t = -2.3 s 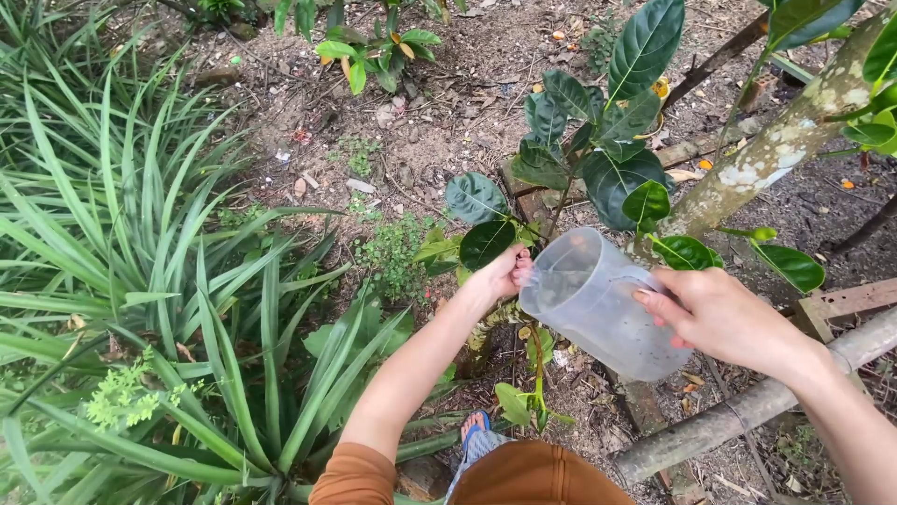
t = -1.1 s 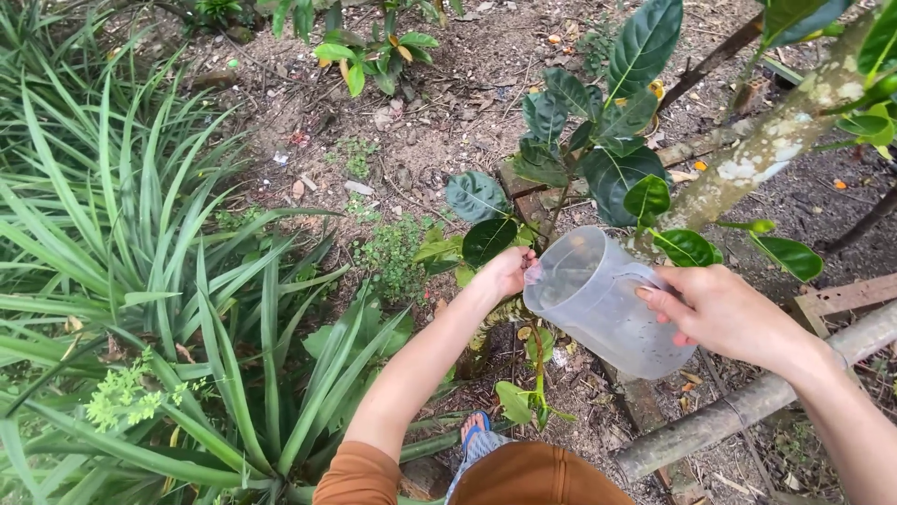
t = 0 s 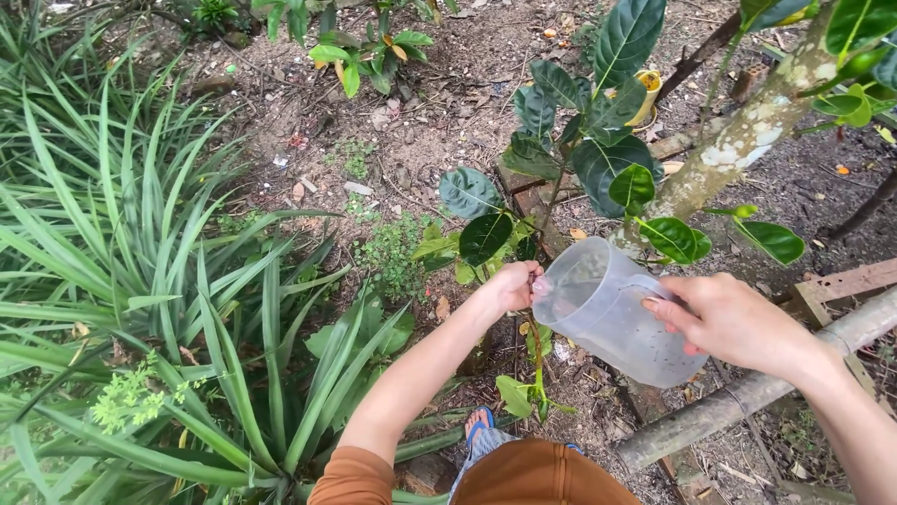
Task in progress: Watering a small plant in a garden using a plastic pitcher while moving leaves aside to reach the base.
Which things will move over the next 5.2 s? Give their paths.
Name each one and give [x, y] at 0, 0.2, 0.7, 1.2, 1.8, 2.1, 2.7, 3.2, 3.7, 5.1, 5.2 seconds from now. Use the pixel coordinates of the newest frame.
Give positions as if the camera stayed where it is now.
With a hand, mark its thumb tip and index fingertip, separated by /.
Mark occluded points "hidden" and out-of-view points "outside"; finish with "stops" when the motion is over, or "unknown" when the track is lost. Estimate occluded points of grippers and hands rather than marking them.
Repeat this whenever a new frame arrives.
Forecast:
translucent plastic pitcher: [619, 311] [591, 308] [626, 304] [609, 306] [623, 287] [654, 317] [600, 303] [644, 315] [607, 308] [615, 294] [628, 296]
left hand: [535, 268]/[536, 274] [519, 263]/[529, 266] [546, 267]/[549, 264] [526, 260]/[527, 268] [540, 239]/[555, 239] [567, 254]/[575, 261] [523, 256]/[528, 257] [556, 258]/[557, 268] [527, 256]/[529, 260] [540, 240]/[540, 243] [550, 237]/[554, 240]
right hand: [653, 306]/[648, 295] [620, 302]/[618, 287] [667, 300]/[660, 311] [643, 302]/[639, 296] [664, 287]/[660, 264] [689, 311]/[699, 335] [634, 303]/[632, 275] [679, 315]/[680, 291] [637, 303]/[634, 285] [655, 290]/[641, 272] [664, 294]/[668, 267]

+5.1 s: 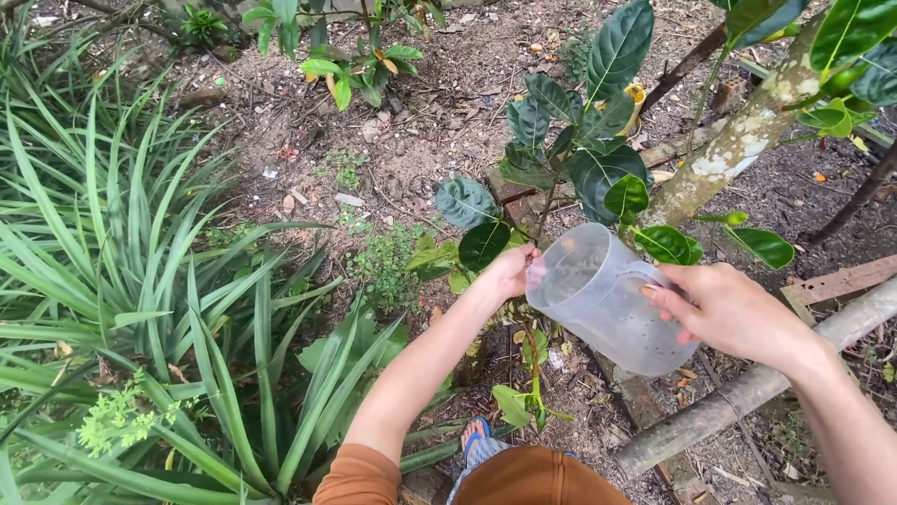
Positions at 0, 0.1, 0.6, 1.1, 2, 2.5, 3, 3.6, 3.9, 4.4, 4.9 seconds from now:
translucent plastic pitcher: [612, 299] [625, 301] [628, 322] [591, 293] [593, 308] [617, 300] [617, 306] [575, 310] [635, 312] [611, 309] [627, 293]
left hand: [535, 248]/[536, 252] [545, 245]/[548, 248] [532, 279]/[536, 284] [515, 258]/[521, 256] [512, 271]/[523, 275] [534, 266]/[545, 265] [528, 263]/[546, 267] [480, 268]/[512, 267] [549, 269]/[566, 272] [541, 267]/[560, 269] [542, 265]/[555, 265]
right hand: [652, 294]/[637, 277] [661, 298]/[662, 272] [656, 318]/[652, 296] [628, 288]/[618, 278] [625, 305]/[621, 280] [646, 298]/[649, 270] [646, 301]/[647, 273] [608, 299]/[605, 307] [662, 307]/[662, 300] [643, 302]/[644, 274] [659, 293]/[661, 267]

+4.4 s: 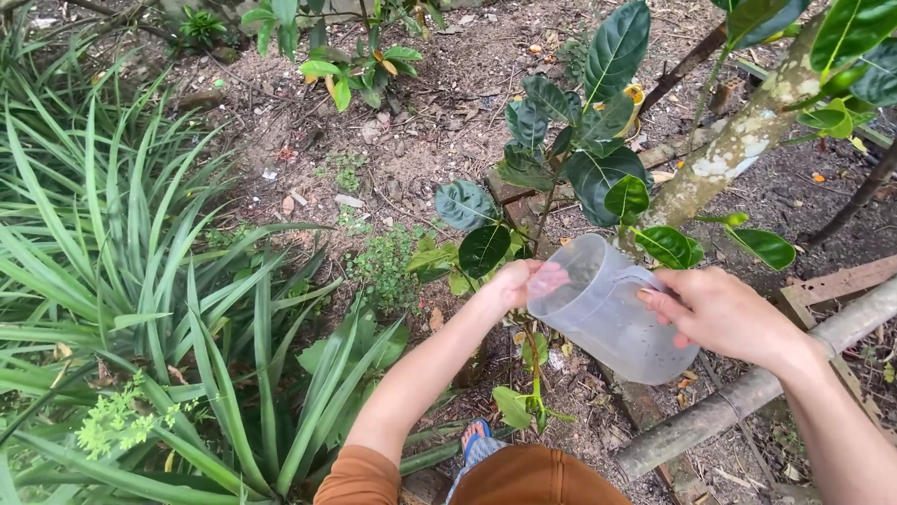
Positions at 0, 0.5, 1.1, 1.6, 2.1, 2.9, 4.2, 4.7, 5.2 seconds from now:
translucent plastic pitcher: [612, 309] [628, 292] [591, 297] [633, 302] [595, 312] [610, 312] [612, 283] [599, 291] [600, 281]
left hand: [541, 267]/[560, 268] [543, 264]/[555, 265] [517, 269]/[526, 273] [549, 266]/[555, 268] [514, 273]/[518, 275] [532, 262]/[546, 260] [513, 260]/[523, 257] stops
right hand: [645, 301]/[646, 273] [661, 292]/[663, 266] [625, 292]/[618, 276] [661, 299]/[654, 292] [617, 304]/[613, 300] [641, 303]/[642, 313] [638, 270]/[633, 267] [630, 276]/[623, 268] [626, 273]/[620, 266]

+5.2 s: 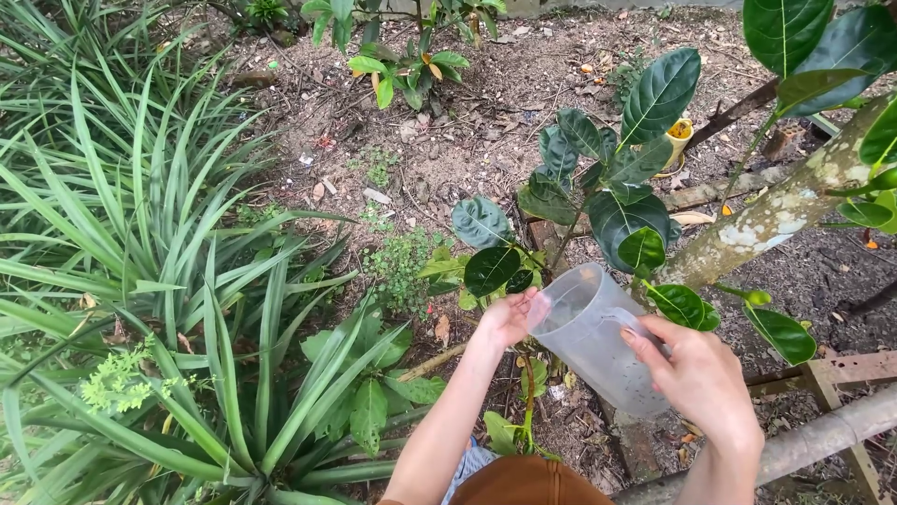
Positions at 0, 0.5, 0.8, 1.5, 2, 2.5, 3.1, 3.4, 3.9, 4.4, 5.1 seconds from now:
translucent plastic pitcher: [603, 338] [597, 338] [594, 338] [603, 344] [590, 351] [607, 360] [620, 358] [615, 359] [608, 365] [595, 364] [608, 361]
left hand: [521, 295]/[534, 292] [512, 291]/[522, 287] [514, 295]/[524, 290] [522, 291]/[533, 289] [524, 293]/[536, 292] [529, 300]/[540, 298] [539, 299]/[550, 300] [537, 302]/[547, 301] [528, 301]/[540, 298] stops
right hand: [630, 336]/[626, 325] [633, 334]/[628, 326] [622, 335]/[619, 331] [629, 342]/[632, 341] [628, 349]/[628, 341] [637, 355]/[641, 349] [653, 357]/[657, 353] [646, 356]/[651, 348] [642, 361]/[645, 344] [625, 361]/[630, 357] [640, 357]/[648, 342]

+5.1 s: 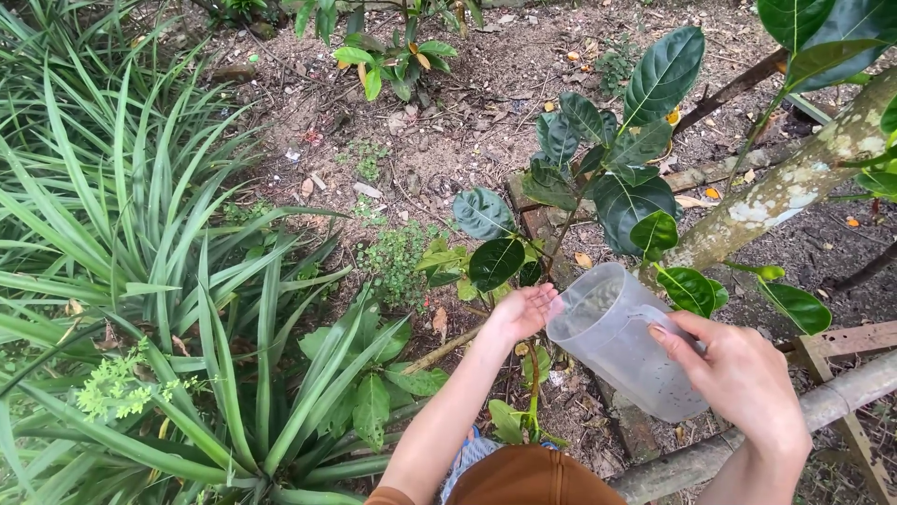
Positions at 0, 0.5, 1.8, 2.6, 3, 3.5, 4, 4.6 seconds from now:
right hand: [661, 335]/[666, 320] [666, 333]/[668, 325] [651, 337]/[646, 331] [652, 339]/[654, 322] [654, 337]/[652, 328] [656, 334]/[656, 319] [658, 335]/[656, 321] [650, 338]/[652, 327]

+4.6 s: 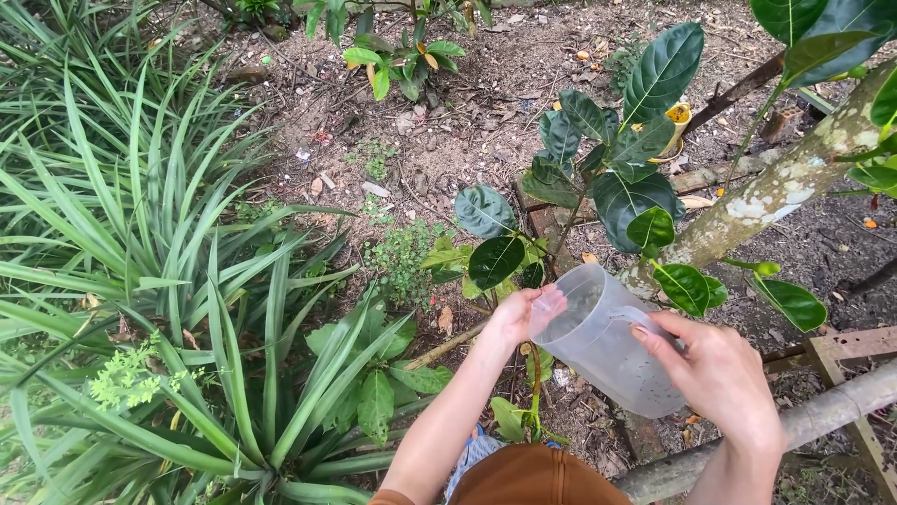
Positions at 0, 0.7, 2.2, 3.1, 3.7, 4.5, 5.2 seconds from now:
translucent plastic pitcher: [608, 339] [615, 341] [609, 342] [607, 353] [614, 349] [642, 349] [647, 354]
left hand: [540, 291]/[555, 289] [539, 293]/[555, 289] [536, 293]/[552, 289] [535, 294]/[549, 291] [531, 292]/[541, 287] [544, 276]/[562, 278] [562, 268]/[562, 249]
right hand: [642, 334]/[645, 324] [643, 335]/[643, 328] [638, 336]/[637, 324] [632, 347]/[630, 333] [639, 345]/[643, 330] [687, 347]/[678, 333] [693, 351]/[684, 340]

